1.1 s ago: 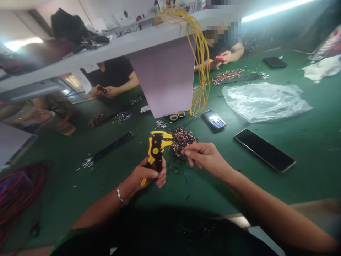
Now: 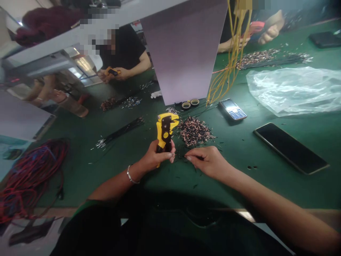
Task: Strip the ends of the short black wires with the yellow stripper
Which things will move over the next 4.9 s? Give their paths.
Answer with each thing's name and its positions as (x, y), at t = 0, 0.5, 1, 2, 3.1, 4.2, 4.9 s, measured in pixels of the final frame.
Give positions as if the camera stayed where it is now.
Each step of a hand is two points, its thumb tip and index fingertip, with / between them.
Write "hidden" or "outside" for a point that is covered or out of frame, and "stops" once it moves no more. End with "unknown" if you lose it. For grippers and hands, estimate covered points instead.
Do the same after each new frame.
yellow and black wire stripper: (165, 137) (164, 135) (168, 139) (176, 148) (177, 149) (173, 142) (173, 146)
short black wire: (185, 157) (194, 149) (196, 148) (190, 152) (189, 154) (197, 139) (194, 139)
left hand: (175, 156)/(173, 148) (172, 155)/(172, 146) (173, 161)/(178, 149) (181, 169)/(185, 158) (182, 167)/(181, 164) (169, 167)/(180, 156) (165, 171)/(181, 162)
right hand: (189, 157)/(184, 162) (197, 146)/(194, 150) (199, 145)/(199, 152) (194, 153)/(194, 165) (189, 154)/(195, 166) (201, 139)/(194, 138) (201, 142)/(190, 141)

